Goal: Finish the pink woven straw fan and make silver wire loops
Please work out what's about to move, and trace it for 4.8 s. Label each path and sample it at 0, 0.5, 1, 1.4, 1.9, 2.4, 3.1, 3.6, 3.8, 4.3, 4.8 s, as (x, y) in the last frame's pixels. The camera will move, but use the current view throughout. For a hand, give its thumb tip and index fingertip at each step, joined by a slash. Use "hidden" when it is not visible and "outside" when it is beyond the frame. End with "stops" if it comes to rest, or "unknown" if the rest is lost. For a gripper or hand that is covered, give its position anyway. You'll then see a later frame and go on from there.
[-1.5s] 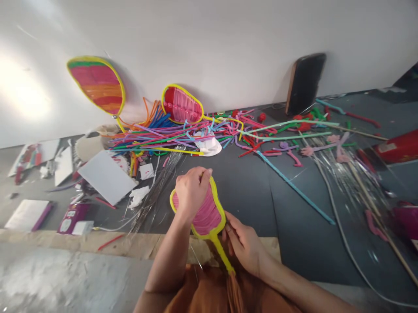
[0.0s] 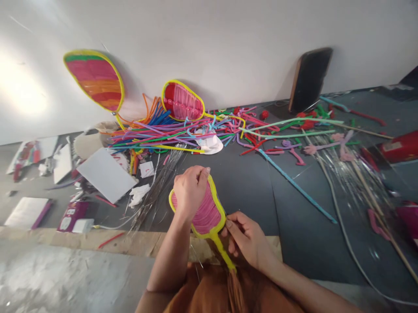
pink woven fan with yellow rim and tassel: (204, 211) (202, 208) (197, 213) (210, 209) (214, 197) (213, 198) (214, 203) (214, 205) (214, 205) (215, 207) (213, 211)
thin silver wire: (221, 202) (216, 198) (210, 198) (220, 187) (224, 178) (225, 179) (229, 185) (228, 187) (229, 187) (230, 190) (229, 193)
left hand: (206, 169)/(206, 175) (201, 167)/(201, 173) (185, 170)/(188, 179) (198, 172)/(201, 179) (207, 165)/(210, 168) (206, 169)/(212, 169) (215, 177)/(215, 176) (219, 183)/(214, 184) (222, 187)/(217, 185) (228, 196)/(219, 190) (225, 195)/(215, 194)
right hand: (226, 221)/(225, 227) (219, 225)/(216, 220) (220, 220)/(221, 223) (239, 210)/(240, 214) (239, 198)/(241, 203) (240, 198)/(239, 203) (240, 198)/(240, 205) (240, 199)/(239, 205) (241, 199)/(239, 206) (239, 200)/(238, 206) (241, 202)/(232, 201)

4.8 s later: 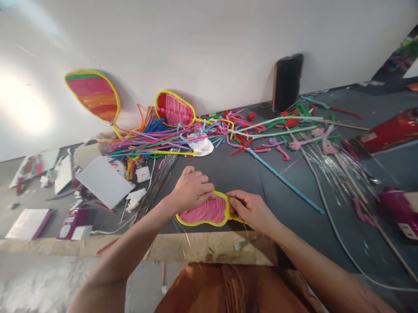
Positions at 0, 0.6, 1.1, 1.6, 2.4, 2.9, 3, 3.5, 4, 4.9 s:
thin silver wire: (219, 191) (220, 196) (222, 192) (222, 192) (224, 188) stops
left hand: (216, 193)/(207, 193) (217, 197)/(208, 196) (215, 193)/(207, 193) (215, 192)/(208, 193) (219, 189)/(210, 190) (220, 188)/(211, 189) (220, 189)/(211, 189) (221, 186)/(212, 188) stops
right hand: (231, 198)/(223, 199) (227, 201)/(224, 205) (237, 204)/(232, 204) (234, 202)/(233, 205) (233, 202)/(237, 204) (234, 206)/(237, 204) (236, 207)/(237, 205) (238, 201)/(239, 201) (238, 200)/(232, 193) (230, 191)/(227, 192)

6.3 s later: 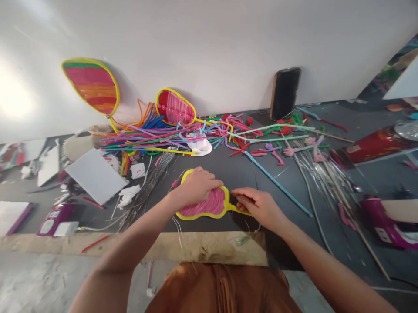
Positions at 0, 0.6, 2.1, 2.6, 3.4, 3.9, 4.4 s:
pink woven fan with yellow rim and tassel: (205, 202) (208, 198) (209, 198) (209, 198) (210, 197) (210, 204) (217, 204)
thin silver wire: (226, 188) (231, 190) (231, 190) (231, 188) (237, 193) stops
left hand: (211, 187)/(220, 187) (216, 185)/(224, 189) (217, 186)/(222, 190) (217, 185)/(224, 191) (216, 184)/(221, 190) (224, 192)/(228, 191) (231, 192)/(237, 187)
right hand: (239, 197)/(230, 193) (236, 214)/(230, 213) (230, 210)/(229, 210) (231, 209)/(229, 210) (247, 198)/(243, 193) (229, 199)/(235, 209) (233, 195)/(232, 201)

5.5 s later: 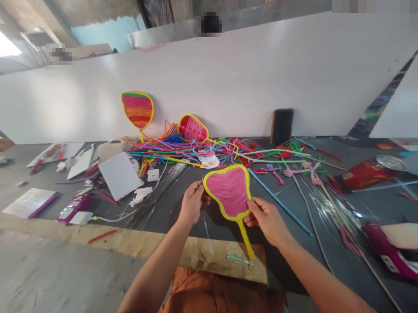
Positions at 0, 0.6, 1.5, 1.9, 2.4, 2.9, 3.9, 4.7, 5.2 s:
pink woven fan with yellow rim and tassel: (229, 191) (225, 184) (231, 176) (230, 177) (231, 176) (231, 176) (232, 175) (229, 176) (225, 175)
thin silver wire: (203, 200) (201, 195) (214, 198) (215, 196) (215, 181) (212, 177) (213, 176) (210, 177) (207, 176)
left hand: (207, 185)/(208, 186) (204, 184)/(205, 185) (214, 186)/(210, 191) (217, 188)/(214, 187) (220, 191)/(220, 186) (223, 190)/(219, 192) (226, 195)/(223, 191) (226, 198)/(219, 194) (224, 196)/(216, 192)
right hand: (247, 201)/(243, 202) (237, 196)/(235, 197) (238, 190)/(238, 192) (237, 192)/(237, 193) (238, 191)/(238, 194) (238, 190)/(238, 193) (238, 190)/(237, 191) (239, 191)/(234, 192) (225, 206)/(228, 189)

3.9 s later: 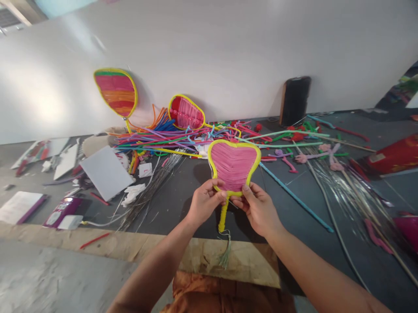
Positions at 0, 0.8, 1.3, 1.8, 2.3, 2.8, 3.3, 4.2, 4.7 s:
left hand: (228, 192)/(224, 186) (228, 194)/(219, 190) (225, 192)/(215, 187) (227, 192)/(217, 189) (226, 192)/(216, 189) (227, 194)/(217, 192) (228, 195)/(221, 193) (227, 191)/(222, 191) (223, 188)/(218, 186)
right hand: (242, 185)/(240, 185) (243, 186)/(237, 187) (227, 206)/(230, 184) (233, 192)/(233, 183) (233, 192)/(233, 186) (234, 193)/(233, 188) (235, 194)/(235, 190) (235, 194)/(236, 192) (246, 184)/(244, 188)

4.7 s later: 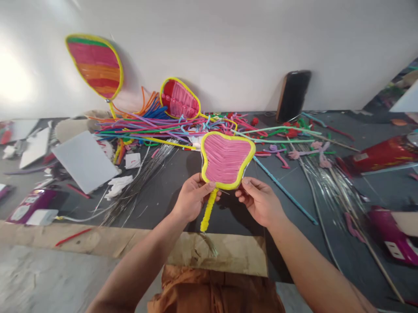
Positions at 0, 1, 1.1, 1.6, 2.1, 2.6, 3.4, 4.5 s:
pink woven fan with yellow rim and tassel: (226, 160) (219, 158) (219, 158) (217, 161) (216, 158) (218, 161) (216, 159) (226, 162)
thin silver wire: (202, 161) (198, 161) (198, 162) (195, 164) (193, 161) (196, 164) (192, 163) (198, 162)
right hand: (242, 179)/(239, 183) (227, 193)/(231, 184) (229, 192)/(229, 190) (235, 187)/(232, 188) (239, 180)/(232, 182) (232, 185)/(230, 190) (232, 187)/(228, 188) (254, 169)/(243, 170)

